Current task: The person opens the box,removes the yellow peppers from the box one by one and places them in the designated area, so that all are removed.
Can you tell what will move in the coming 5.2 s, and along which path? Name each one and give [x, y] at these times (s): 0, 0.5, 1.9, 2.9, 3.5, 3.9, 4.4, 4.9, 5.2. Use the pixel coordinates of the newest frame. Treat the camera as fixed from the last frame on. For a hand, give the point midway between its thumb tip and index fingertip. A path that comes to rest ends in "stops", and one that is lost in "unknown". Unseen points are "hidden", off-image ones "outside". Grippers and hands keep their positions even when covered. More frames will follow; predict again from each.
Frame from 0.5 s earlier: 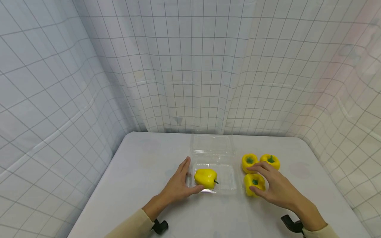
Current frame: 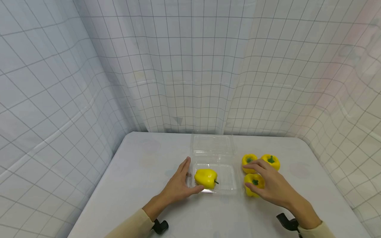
right hand: [238, 176] [235, 176] [225, 172] [220, 171] [215, 170] [212, 169] [210, 170] [207, 170] [205, 170]

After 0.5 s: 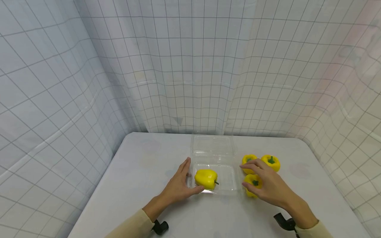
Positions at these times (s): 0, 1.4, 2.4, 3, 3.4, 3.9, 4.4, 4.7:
right hand: [235, 176] [226, 172] [220, 171] [215, 170] [212, 169] [210, 170] [207, 170] [206, 170]

